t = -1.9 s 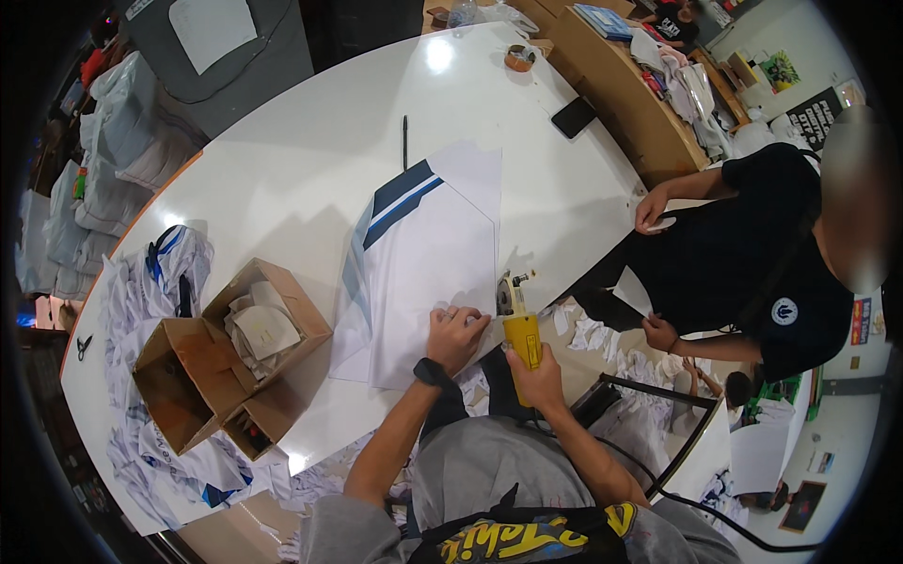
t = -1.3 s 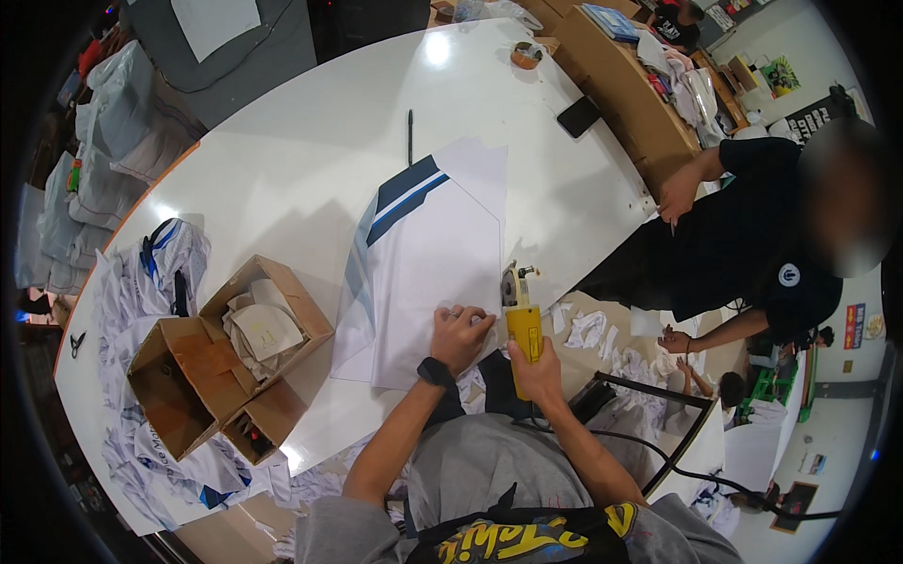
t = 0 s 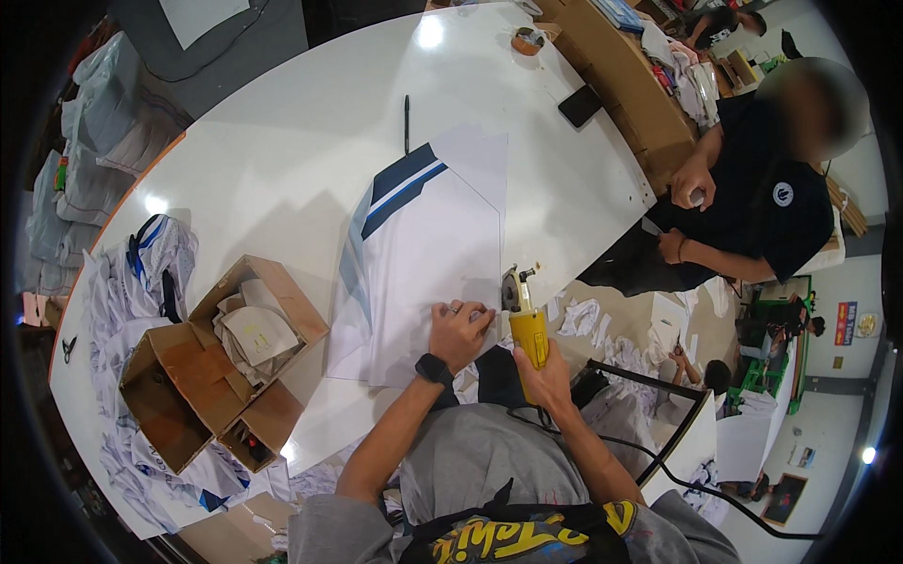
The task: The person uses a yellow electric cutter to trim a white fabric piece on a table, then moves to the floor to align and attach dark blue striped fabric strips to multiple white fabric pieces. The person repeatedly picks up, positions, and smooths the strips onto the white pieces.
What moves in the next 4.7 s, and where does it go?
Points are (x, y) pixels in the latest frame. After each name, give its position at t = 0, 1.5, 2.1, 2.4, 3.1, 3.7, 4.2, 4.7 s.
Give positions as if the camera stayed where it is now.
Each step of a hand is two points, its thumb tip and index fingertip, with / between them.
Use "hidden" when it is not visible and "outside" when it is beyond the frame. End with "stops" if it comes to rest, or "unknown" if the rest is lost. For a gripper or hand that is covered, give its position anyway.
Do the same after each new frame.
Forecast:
yellow electric cutter: (526, 323) (522, 291) (523, 268) (524, 245) (556, 256) (546, 246) (535, 235) (516, 213)
left hand: (487, 322)/(492, 316) (485, 327)/(493, 317) (485, 326)/(494, 317) (485, 327)/(492, 318) (492, 280)/(493, 273) (489, 271)/(492, 262) stops
right hand: (518, 351)/(537, 348) (514, 316)/(531, 319) (515, 291)/(534, 296) (515, 265)/(534, 272) (562, 286)/(575, 270) (553, 274)/(565, 256) (543, 264)/(555, 249) (524, 241)/(538, 232)

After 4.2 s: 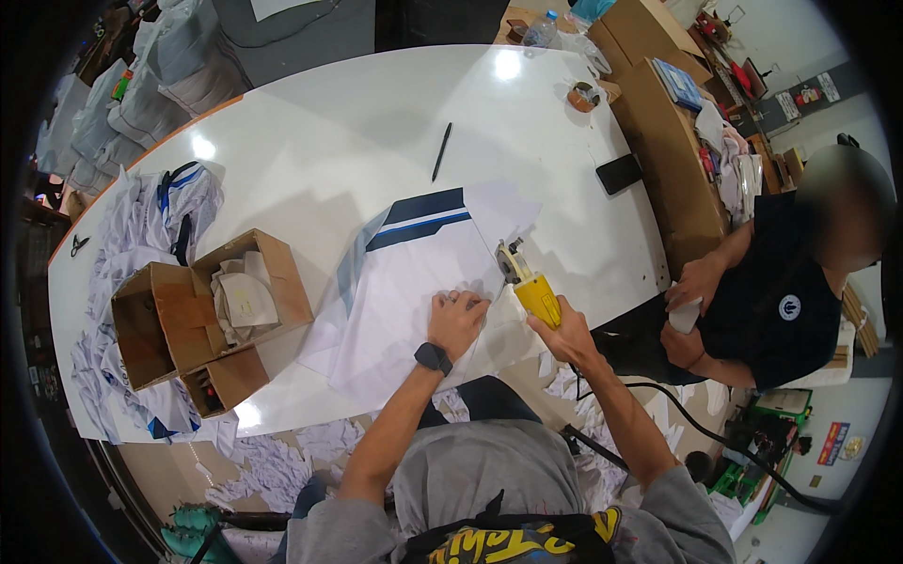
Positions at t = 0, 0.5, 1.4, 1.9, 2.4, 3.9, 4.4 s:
yellow electric cutter: (532, 290) (518, 264) (496, 226) (489, 223) (487, 183) (530, 187) (530, 187)
folded white fabric piece with navy stripe: (409, 290) (408, 289) (406, 289) (405, 288) (404, 288) (425, 386) (585, 497)
left hand: (481, 312)/(487, 307) (482, 313)/(487, 307) (481, 308)/(484, 302) (482, 306)/(484, 300) (480, 305)/(481, 297) (519, 462)/(524, 448) (614, 513)/(627, 492)
right hand: (532, 320)/(551, 308) (520, 293)/(538, 288) (497, 253)/(519, 253) (486, 249)/(508, 250) (483, 202)/(505, 212) (461, 418)/(458, 382) (577, 482)/(573, 459)

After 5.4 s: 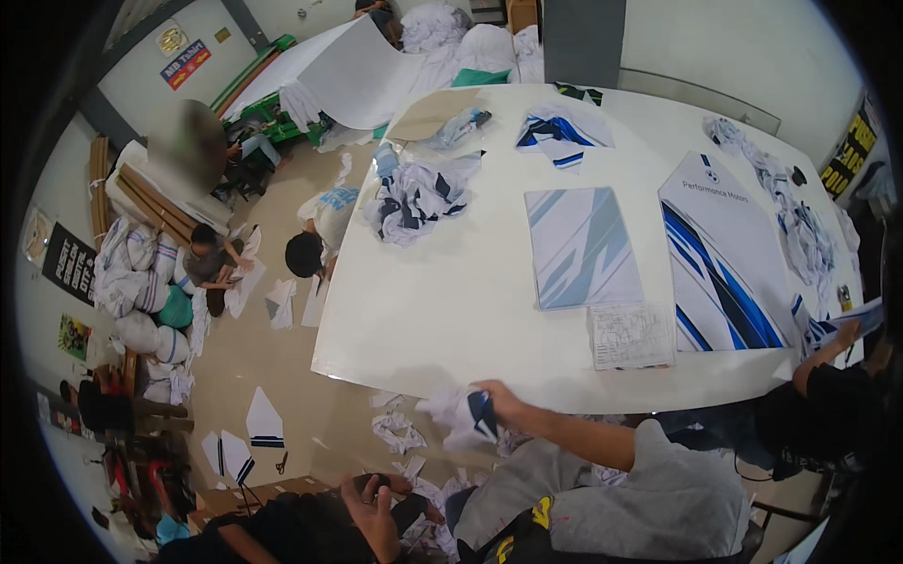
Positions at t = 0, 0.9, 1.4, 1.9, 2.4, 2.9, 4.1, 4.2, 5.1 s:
folded white fabric piece with navy stripe: (463, 417) (422, 218) hidden hidden hidden hidden hidden hidden hidden
crumpled bundle of white and navy fabric: (420, 197) (415, 209) (396, 267) (410, 276) (393, 309) (399, 307) (392, 315) (392, 314) (400, 316)
left hand: (385, 487)/(348, 471) (333, 369)/(320, 351) (390, 320)/(358, 288) (381, 300)/(352, 271) (385, 315)/(371, 286) (381, 316)/(376, 293) (366, 310)/(355, 293) (366, 310)/(356, 294) (373, 315)/(362, 298)
right hand: (473, 394)/(462, 398) (415, 233)/(430, 204) (392, 323)/(405, 283) (401, 297)/(414, 242) (377, 333)/(396, 293) (389, 352)/(400, 292) (553, 375)/(589, 374) stops

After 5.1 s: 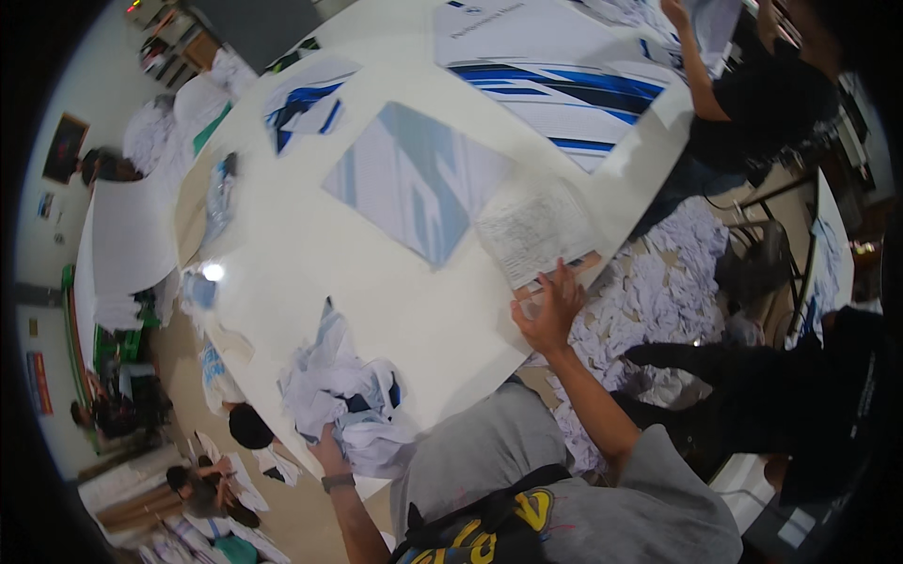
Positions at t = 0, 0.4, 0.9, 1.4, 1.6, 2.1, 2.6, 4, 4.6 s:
crumpled bundle of white and navy fabric: (348, 396) (358, 390) (360, 429) outside outside hidden hidden hidden hidden
left hand: (331, 422)/(309, 416) (339, 419)/(327, 406) (350, 422)/(345, 418) (289, 555)/(284, 548) outside outside outside outside outside
right hand: (520, 305)/(547, 274) (429, 350)/(429, 298) (388, 439)/(375, 404) unknown

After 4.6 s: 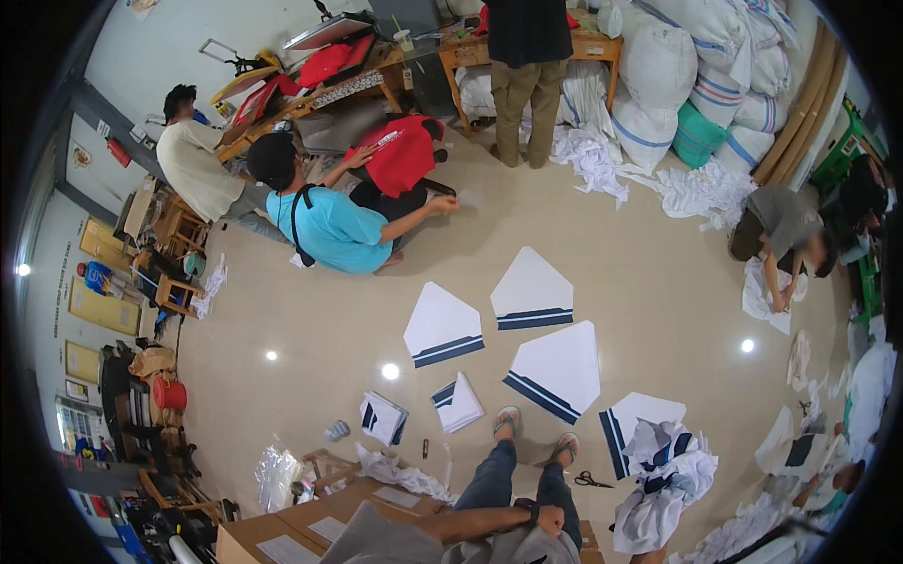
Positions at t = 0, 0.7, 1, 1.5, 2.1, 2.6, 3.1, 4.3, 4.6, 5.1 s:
white fabric panel with navy stripe: hidden hidden hidden hidden hidden (662, 366) (676, 363) (612, 371) (611, 373) (561, 413)
left hand: (552, 536)/(552, 533) (481, 530)/(489, 529) (522, 505)/(525, 507) (530, 324)/(527, 310) (529, 311)/(524, 294) (535, 310)/(530, 291) (557, 316)/(550, 296) (592, 357)/(604, 346) (592, 351)/(603, 345) (569, 398)/(571, 402)

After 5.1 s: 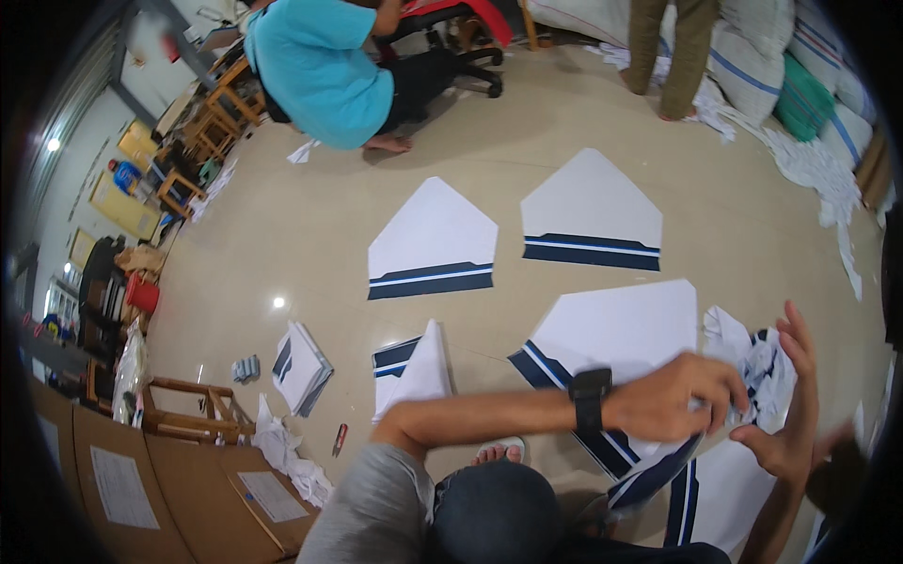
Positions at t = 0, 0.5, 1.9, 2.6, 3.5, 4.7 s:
white fabric panel with navy stripe: (663, 458) (625, 368) (430, 175) (435, 220) (443, 248) (440, 248)
left hand: (701, 413)/(704, 425) (590, 384)/(592, 359) (329, 165)/(333, 160) (371, 265)/(374, 258) (372, 296)/(369, 288) (366, 290)/(365, 285)
right hand: (734, 415)/(752, 374) (650, 364)/(670, 351) (467, 107)/(472, 104) (493, 241)/(494, 236) (508, 282)/(514, 283) (779, 352)/(781, 354)

